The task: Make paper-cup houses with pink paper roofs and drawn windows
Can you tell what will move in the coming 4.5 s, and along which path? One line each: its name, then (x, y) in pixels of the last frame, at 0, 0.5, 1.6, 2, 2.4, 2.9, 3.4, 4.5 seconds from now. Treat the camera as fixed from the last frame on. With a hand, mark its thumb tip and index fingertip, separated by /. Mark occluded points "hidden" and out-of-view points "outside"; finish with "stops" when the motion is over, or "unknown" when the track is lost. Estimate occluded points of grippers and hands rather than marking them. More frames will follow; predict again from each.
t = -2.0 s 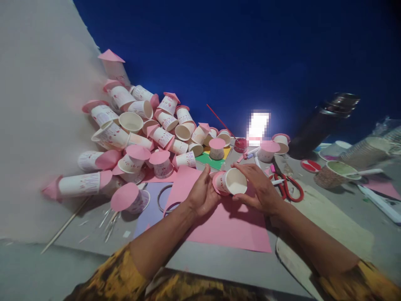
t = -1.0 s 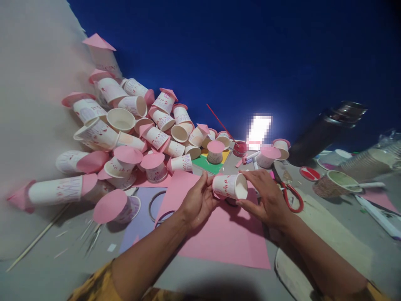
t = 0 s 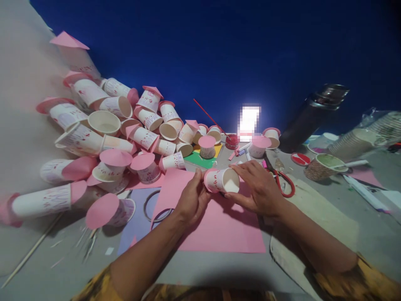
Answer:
paper-cup house with pink roof: (221, 181) (221, 179) (218, 178) (217, 180) (217, 181) (217, 176) (225, 167) (222, 179)
left hand: (199, 168)/(215, 169) (202, 169)/(216, 170) (199, 167)/(217, 170) (198, 166)/(219, 171) (198, 165)/(219, 169) (195, 164)/(211, 167) (200, 170)/(202, 160) (216, 181)/(213, 164)
right hand: (225, 193)/(227, 168) (224, 192)/(227, 169) (232, 187)/(226, 185) (230, 190)/(229, 195) (229, 191)/(230, 196) (228, 188)/(226, 190) (240, 165)/(239, 173) (233, 171)/(235, 182)

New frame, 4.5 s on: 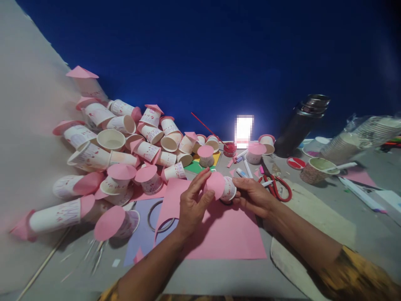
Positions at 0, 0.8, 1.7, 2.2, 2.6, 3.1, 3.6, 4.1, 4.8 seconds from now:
paper-cup house with pink roof: (221, 187) (221, 196) (223, 193) (224, 185) (224, 192) (215, 185) (212, 194) (208, 204) (206, 206)
left hand: (215, 189)/(211, 174) (212, 184)/(210, 187) (224, 204)/(219, 179) (228, 205)/(213, 170) (229, 208)/(221, 178) (220, 194)/(212, 180) (217, 209)/(208, 169) (215, 214)/(198, 178) (202, 209)/(202, 196)
right hand: (230, 179)/(233, 189) (229, 182)/(232, 188) (231, 181)/(234, 190) (232, 179)/(235, 185) (227, 185)/(231, 189) (233, 176)/(232, 175) (226, 188)/(225, 179) (223, 195)/(219, 186) (212, 213)/(205, 192)

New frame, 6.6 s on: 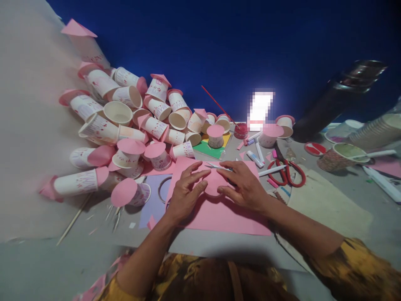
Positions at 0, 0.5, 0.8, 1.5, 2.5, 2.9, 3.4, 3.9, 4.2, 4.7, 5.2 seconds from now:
paper-cup house with pink roof: (213, 183) (214, 183) (215, 183) (215, 183) (215, 183) (215, 182) (215, 182) (209, 183) (209, 182) (195, 176) (187, 162)
left hand: (208, 181)/(210, 171) (202, 181)/(204, 166) (208, 185)/(212, 170) (209, 184)/(214, 170) (218, 193)/(205, 161) (222, 191)/(201, 161) (220, 194)/(201, 160) (217, 190)/(197, 161) (214, 189)/(197, 163) (194, 179)/(178, 156) (176, 158)/(182, 151)
right hand: (219, 187)/(215, 171) (226, 179)/(222, 163) (220, 188)/(215, 171) (220, 187)/(214, 170) (236, 166)/(233, 157) (226, 182)/(222, 170) (227, 183)/(224, 165) (218, 206)/(210, 189) (217, 206)/(209, 191) (234, 174)/(228, 166) (234, 171)/(229, 166)

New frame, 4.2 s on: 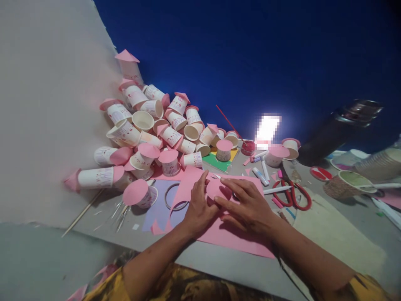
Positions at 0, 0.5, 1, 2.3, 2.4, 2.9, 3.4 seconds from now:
paper-cup house with pink roof: (216, 191) (204, 184) (198, 170) (124, 185) (123, 187) (124, 186) (133, 177)
left hand: (220, 200)/(206, 172) (203, 186)/(190, 164) (189, 165)/(194, 160) (132, 189)/(102, 172) (131, 191)/(98, 176) (134, 194)/(100, 180) (151, 189)/(131, 176)
right hand: (222, 217)/(216, 200) (241, 187)/(236, 179) (240, 185)/(236, 179) (236, 193)/(232, 189) stops

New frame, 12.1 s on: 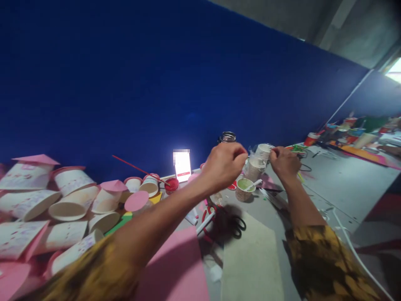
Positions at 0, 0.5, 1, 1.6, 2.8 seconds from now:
plastic bag of stacked paper cups: (259, 161) (257, 166) (265, 167) stops
left hand: (246, 156)/(250, 162) (261, 150)/(265, 152) (259, 142)/(260, 144) (265, 156)/(264, 142) (269, 159)/(268, 147)
right hand: (273, 152)/(273, 152) (270, 153)/(267, 154) (281, 154)/(276, 152) (267, 155)/(264, 156) (274, 149)/(270, 150)

